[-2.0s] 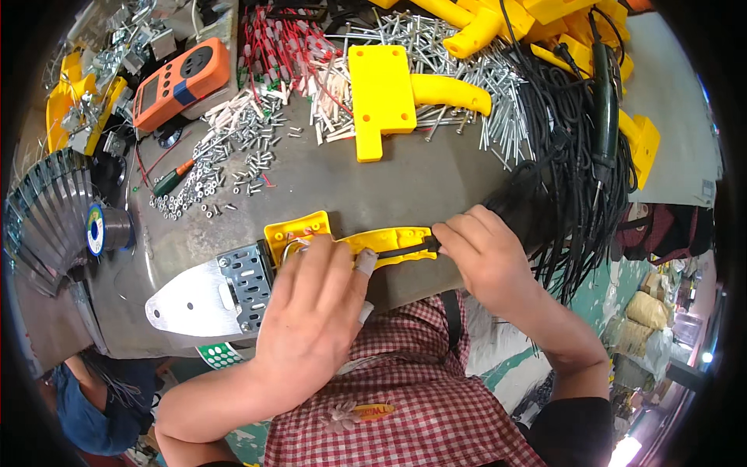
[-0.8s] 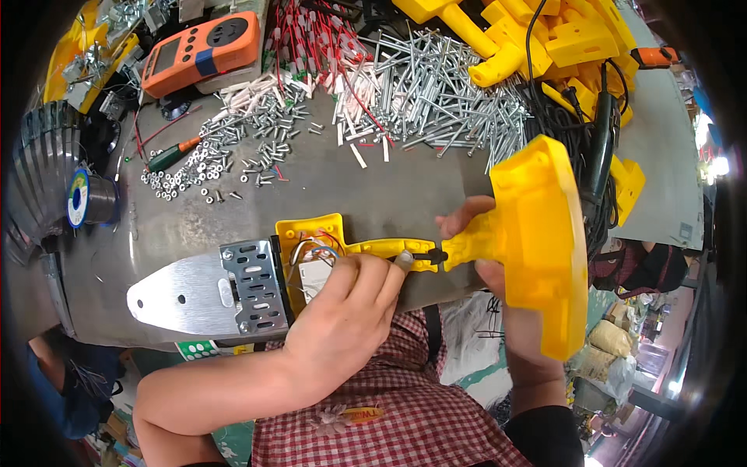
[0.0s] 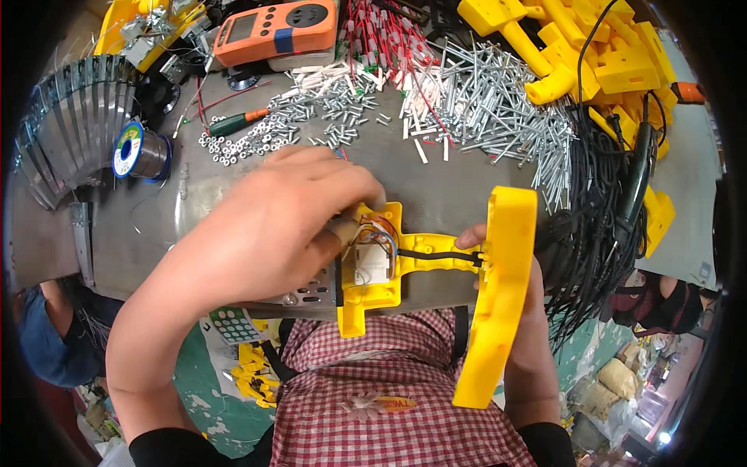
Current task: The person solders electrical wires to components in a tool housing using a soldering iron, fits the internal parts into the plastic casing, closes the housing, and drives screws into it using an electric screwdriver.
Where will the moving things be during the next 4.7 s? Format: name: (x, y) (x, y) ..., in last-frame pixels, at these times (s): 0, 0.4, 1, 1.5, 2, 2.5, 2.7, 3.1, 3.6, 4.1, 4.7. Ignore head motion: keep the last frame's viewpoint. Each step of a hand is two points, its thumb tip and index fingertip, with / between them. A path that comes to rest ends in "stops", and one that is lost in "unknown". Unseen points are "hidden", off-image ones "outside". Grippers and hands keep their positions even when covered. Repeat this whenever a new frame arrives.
yellow tool body with metal heating plate: (348, 271) (329, 278) (316, 277) (314, 262) (323, 274) (326, 268) (326, 268) (324, 276) (325, 283) (323, 294) (315, 266)
yellow housing cover with handle: (500, 286) (412, 259) (367, 289) (370, 267) (381, 267) (378, 259) (378, 259) (379, 259) (378, 261) (372, 240) (368, 257)
left hand: (336, 228)/(367, 200) (327, 215)/(353, 172) (347, 306)/(352, 228) (350, 272)/(362, 200) (361, 271)/(368, 203) (301, 194)/(313, 177) (306, 197)/(314, 170) (337, 230)/(339, 195) (330, 239)/(348, 207) (318, 276)/(345, 215) (279, 197)/(294, 171)
right hand: (466, 277)/(467, 236) (450, 275)/(448, 222) (421, 300)/(413, 259) (430, 255)/(430, 242) (412, 143)/(406, 129) (389, 128)/(386, 121) (399, 166)/(393, 154) (398, 218)/(386, 202) (406, 217)/(388, 201) (365, 319)/(326, 277) (388, 152)/(382, 138)

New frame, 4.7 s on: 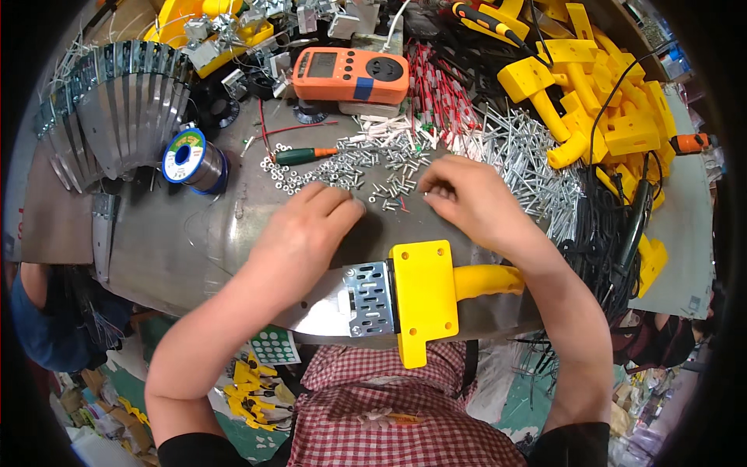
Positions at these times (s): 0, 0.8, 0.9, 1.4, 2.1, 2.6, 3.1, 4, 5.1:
yellow tool body with metal heating plate: (379, 299) (379, 299) (379, 299) (386, 319) (404, 275) (419, 301) (392, 311) (403, 323) (380, 273)
yellow housing cover with handle: (427, 293) (427, 293) (427, 293) (435, 296) (437, 323) (459, 295) (440, 295) (445, 307) (441, 293)
dark green electric screwdriver: (635, 228) (635, 228) (635, 228) (635, 228) (635, 228) (635, 228) (635, 228) (635, 228) (650, 243)
left hand: (334, 233)/(353, 211) (339, 231)/(346, 216) (347, 241)/(354, 227) (416, 253)/(426, 239) (487, 283)/(505, 268) (475, 276)/(492, 244) (518, 171)/(514, 148) (459, 249)/(488, 238) (459, 292)/(491, 253)
right hand: (434, 203)/(430, 190) (466, 289)/(460, 277) (441, 212)/(441, 202) (480, 201)/(478, 187) (503, 308)/(510, 292) (525, 197)/(529, 186) (526, 185)/(527, 177) (477, 343)/(484, 331) (658, 242)/(660, 224)

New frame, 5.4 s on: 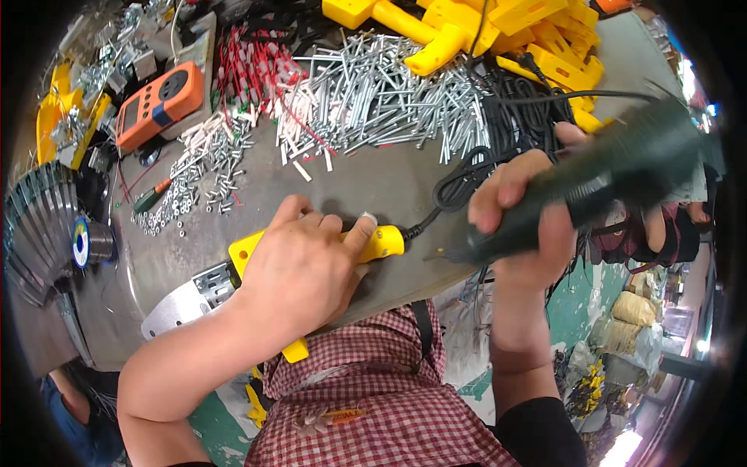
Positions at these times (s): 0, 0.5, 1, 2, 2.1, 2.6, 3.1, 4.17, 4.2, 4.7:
yellow tool body with metal heating plate: (222, 284) (232, 285) (233, 286) (227, 295) (229, 284) (243, 270) (237, 334) (232, 332) (231, 331) (224, 339)
yellow housing cover with handle: (263, 259) (270, 257) (269, 256) (262, 267) (267, 256) (281, 246) (271, 290) (270, 289) (270, 289) (258, 298)
dark green electric screwdriver: (589, 181) (505, 276) (532, 279) (528, 279) (539, 263) outside (289, 466) outside outside (227, 451)
left hand: (354, 273)/(362, 223) (352, 274)/(360, 232) (353, 273)/(361, 231) (350, 275)/(357, 234) (358, 273)/(360, 228) (360, 253)/(364, 222) (284, 300)/(275, 224) (287, 287)/(279, 204) (289, 287)/(281, 203) (287, 297)/(282, 216)
right hand: (566, 215)/(564, 111) (481, 349)/(512, 211) (483, 325)/(530, 156) (448, 347)/(463, 147) (476, 300)/(496, 111) outside/(455, 343) (344, 464)/(329, 441) outside/(219, 466) outside outside/(246, 460)

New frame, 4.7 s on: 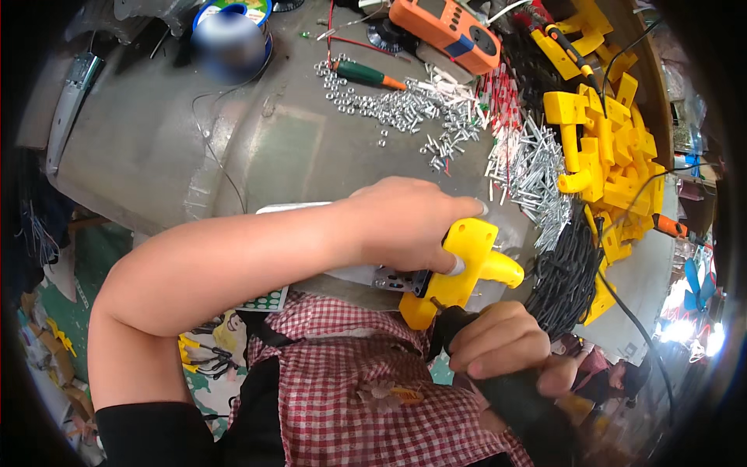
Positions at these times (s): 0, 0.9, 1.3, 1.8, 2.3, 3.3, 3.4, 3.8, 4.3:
yellow housing cover with handle: (462, 264) (452, 266) (442, 275) (452, 267) (449, 267) (446, 280) stops
dark green electric screwdriver: (514, 391) (629, 281) (614, 323) (633, 270) (634, 266) (551, 291) (544, 292) (535, 290) (535, 290)
left hand: (447, 271)/(472, 210) (447, 267)/(464, 216) (443, 261)/(455, 220) (451, 264)/(461, 217) (452, 267)/(450, 223) (422, 284)/(457, 228) (422, 285)/(455, 228) stops
right hand: (469, 429)/(536, 389) (585, 292)/(625, 188) (532, 292)/(568, 212) (609, 300)/(612, 193) (579, 293)/(605, 199) (584, 297)/(581, 274) (581, 299)/(578, 276) (574, 296)/(570, 272) (573, 295)/(570, 271)

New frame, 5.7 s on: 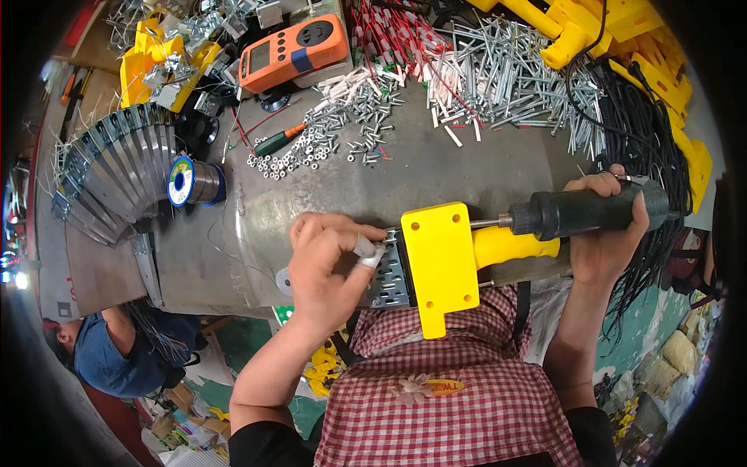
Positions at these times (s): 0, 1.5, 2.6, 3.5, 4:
yellow tool body with metal heating plate: (393, 269) (398, 265) (390, 265) (406, 257) (390, 258)
yellow housing cover with handle: (442, 259) (445, 251) (436, 252) (451, 245) (439, 248)
dark green electric screwdriver: (584, 212) (615, 232) (600, 255) (593, 250) (586, 252)
left hand: (366, 255)/(358, 251) (383, 243)/(387, 223) (373, 242)/(378, 224) (383, 243)/(388, 219) (345, 179)/(352, 164)
right hand: (643, 199)/(620, 166) (669, 212)/(649, 174) (660, 239)/(643, 199) (635, 246)/(623, 202) (636, 247)/(623, 201)

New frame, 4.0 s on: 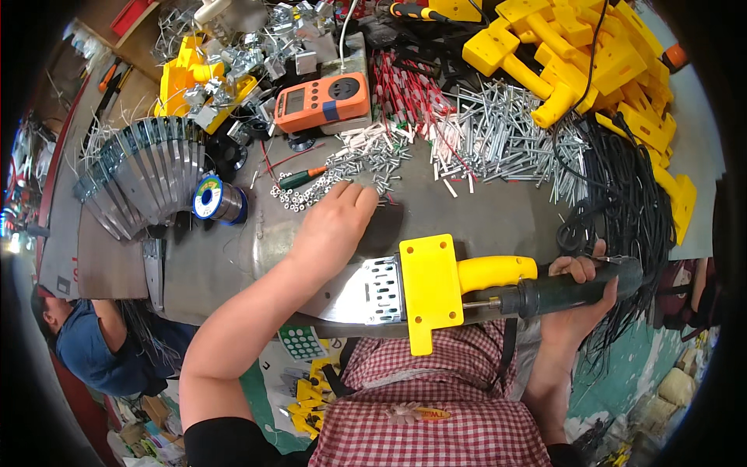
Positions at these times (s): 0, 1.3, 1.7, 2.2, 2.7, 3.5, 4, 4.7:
yellow tool body with metal heating plate: (389, 290) (387, 286) (388, 282) (391, 280) (370, 274) (394, 277) (330, 285) (276, 260)
yellow housing cover with handle: (433, 284) (434, 281) (439, 281) (442, 277) (417, 272) (441, 264) (356, 251) (306, 239)
dark green electric screwdriver: (568, 291) (554, 296) (560, 296) (565, 291) (679, 172) (646, 160) stops
black power cord with plug: (578, 231) (578, 231) (578, 231) (578, 231) (578, 231) (589, 206) (480, 108) (323, 24)
left hand: (356, 216)/(364, 204) (384, 320)/(374, 316) (386, 324)/(382, 316) (389, 324)/(391, 317) (370, 312)/(371, 298) (377, 318)/(375, 251) (338, 336)/(323, 258) (294, 295)/(240, 220)
right hand: (614, 278)/(602, 239) (609, 286)/(600, 258) (611, 285)/(599, 256) (614, 279)/(598, 254) (680, 140)/(678, 139) (612, 198)/(609, 172) (493, 183)/(496, 172) (351, 54)/(353, 51)

